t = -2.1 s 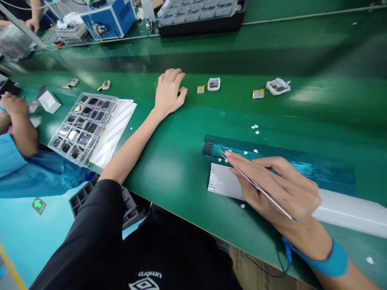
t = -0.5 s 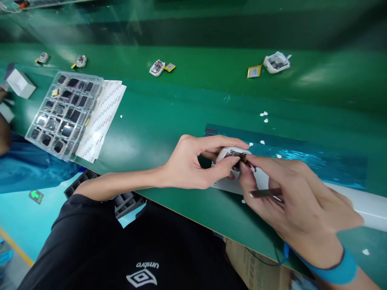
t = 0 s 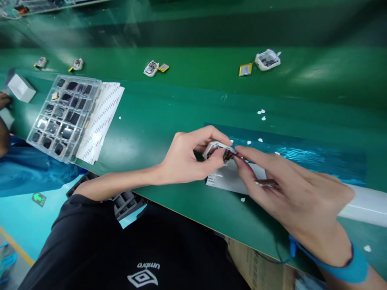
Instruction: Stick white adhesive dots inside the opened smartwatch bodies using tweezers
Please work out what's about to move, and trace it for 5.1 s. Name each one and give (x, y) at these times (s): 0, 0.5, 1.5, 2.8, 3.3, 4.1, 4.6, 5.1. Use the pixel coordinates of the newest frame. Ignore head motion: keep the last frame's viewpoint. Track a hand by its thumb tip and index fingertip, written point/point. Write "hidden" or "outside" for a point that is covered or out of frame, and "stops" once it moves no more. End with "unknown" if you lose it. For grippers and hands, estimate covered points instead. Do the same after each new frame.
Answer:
metal tweezers: (266, 182) (256, 185) (244, 193) (296, 177) (267, 157) (260, 151) (299, 148) (289, 155)
opened white smartwatch body with battery: (219, 152) (220, 162) (223, 159) (214, 162) (209, 168) (214, 174) (218, 164) (224, 170)
left hand: (226, 155)/(230, 152) (226, 167)/(232, 162) (235, 164)/(229, 157) (227, 169)/(225, 170) (208, 168)/(210, 171) (217, 186)/(214, 182) (231, 171)/(226, 174) (229, 182)/(240, 169)
right hand: (240, 159)/(233, 144) (252, 162)/(236, 148) (236, 172)/(243, 148) (289, 148)/(252, 166) (235, 155)/(235, 179) (227, 152)/(227, 174) (293, 134)/(275, 155) (258, 147)/(244, 166)

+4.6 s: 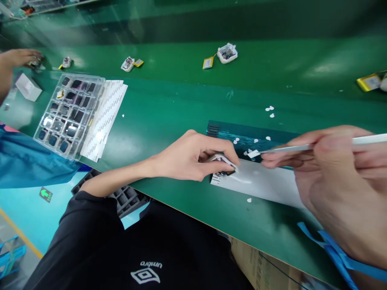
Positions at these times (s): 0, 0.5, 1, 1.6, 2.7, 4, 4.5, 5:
metal tweezers: (314, 146) (302, 153) (301, 151) (309, 145) (304, 165) hidden hidden (261, 194)
opened white smartwatch body with battery: (224, 163) (229, 167) (229, 167) (208, 126) (228, 156) (196, 124) (193, 125) hidden
left hand: (238, 169)/(232, 173) (235, 181)/(247, 168) (237, 181)/(248, 167) (204, 129)/(213, 132) (227, 155)/(226, 154) (219, 130)/(199, 135) (225, 134)/(199, 138) (244, 132)/(212, 134)
right hand: (308, 130)/(286, 154) (268, 145)/(252, 165) (263, 145)/(249, 164) (292, 137)/(272, 140) (273, 148)/(280, 126) unknown

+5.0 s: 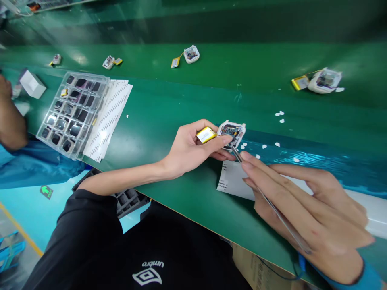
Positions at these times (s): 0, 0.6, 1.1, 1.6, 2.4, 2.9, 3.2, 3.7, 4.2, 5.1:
metal tweezers: (272, 205) (267, 198) (264, 197) (315, 216) (278, 198) (268, 183) (279, 192) (278, 201) (270, 191) (260, 195)
opened white smartwatch body with battery: hidden (190, 76) (138, 65) stops
opened white smartwatch body with battery: (192, 54) (192, 54) (181, 53) (228, 120) (240, 164) (229, 160) (234, 172) (235, 171) (232, 166) (233, 167)
left hand: (256, 139)/(219, 138) (189, 88)/(186, 86) (180, 56)/(178, 51) (230, 111)/(216, 107) (245, 166)/(257, 159) (232, 157)/(243, 157) (242, 170)/(246, 173) (242, 170)/(246, 171) (237, 168)/(237, 161) (238, 170)/(232, 160)
right hand: (253, 181)/(247, 163) (250, 174)/(255, 163) (248, 174)/(254, 166) (278, 174)/(282, 165) (257, 167)/(254, 151) (255, 158)/(248, 161) (256, 162)/(250, 160) (257, 164)/(262, 147) (258, 170)/(261, 151) (262, 174)/(259, 157)

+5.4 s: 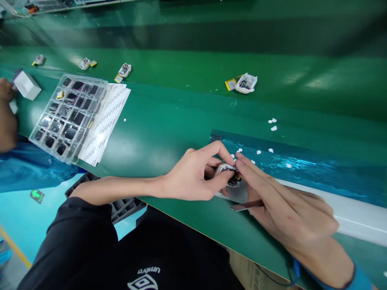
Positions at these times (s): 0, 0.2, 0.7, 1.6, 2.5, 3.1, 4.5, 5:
metal tweezers: (249, 202) (245, 202) (266, 187) (277, 193) (282, 177) (285, 168) (313, 174) (300, 175)
opened white smartwatch body with battery: (229, 175) (228, 175) (226, 172) (225, 174) (208, 186) (210, 179) (228, 167) (234, 171)
left hand: (235, 178)/(229, 168) (237, 180)/(228, 169) (233, 178)/(226, 170) (238, 181)/(227, 175) (217, 195)/(218, 200) (212, 181)/(217, 184) (234, 178)/(243, 166) (236, 187)/(255, 166)

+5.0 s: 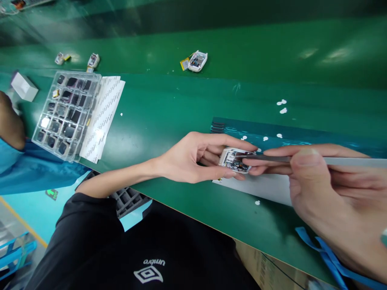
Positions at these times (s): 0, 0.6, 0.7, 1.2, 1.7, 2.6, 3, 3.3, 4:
metal tweezers: (311, 161) (309, 160) (311, 160) (319, 168) (276, 137) (306, 126) (302, 173) (277, 180) (246, 189)
opened white smartwatch body with battery: (236, 160) (237, 160) (238, 160) (229, 161) (213, 131) (222, 147) (185, 90) (208, 115) (205, 120)
left hand: (238, 178)/(259, 154) (242, 177)/(259, 152) (242, 178)/(259, 152) (228, 155)/(243, 152) (207, 129)/(212, 129) (213, 140)/(219, 146) (183, 86)/(191, 93) (216, 117)/(207, 119) (220, 121)/(195, 131)
right hand: (287, 148)/(263, 168) (288, 143)/(264, 159) (285, 145)/(264, 163) (287, 154)/(272, 146) (258, 136)/(243, 127) (277, 122)/(264, 106) (280, 153)/(285, 136) unknown

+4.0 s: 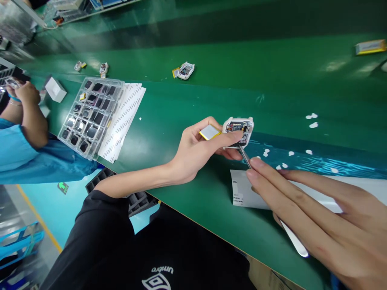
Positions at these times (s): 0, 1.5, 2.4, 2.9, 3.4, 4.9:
metal tweezers: (273, 205) (298, 216) (364, 249) (360, 205) (308, 208) hidden
opened white smartwatch body with battery: (238, 132) (196, 79) (196, 75) (197, 70) stops
opened white smartwatch body with battery: (186, 71) (186, 71) (194, 51) (282, 166) (267, 167) (268, 176)
left hand: (249, 133)/(220, 141) (199, 87)/(193, 80) (193, 39)/(185, 41) (312, 166)/(263, 149) (276, 166)/(288, 160) (281, 175)/(287, 173)
right hand: (261, 197)/(237, 189) (287, 197)/(289, 178) (298, 186)/(291, 177) (306, 173)/(337, 149) (280, 171)/(290, 149) unknown

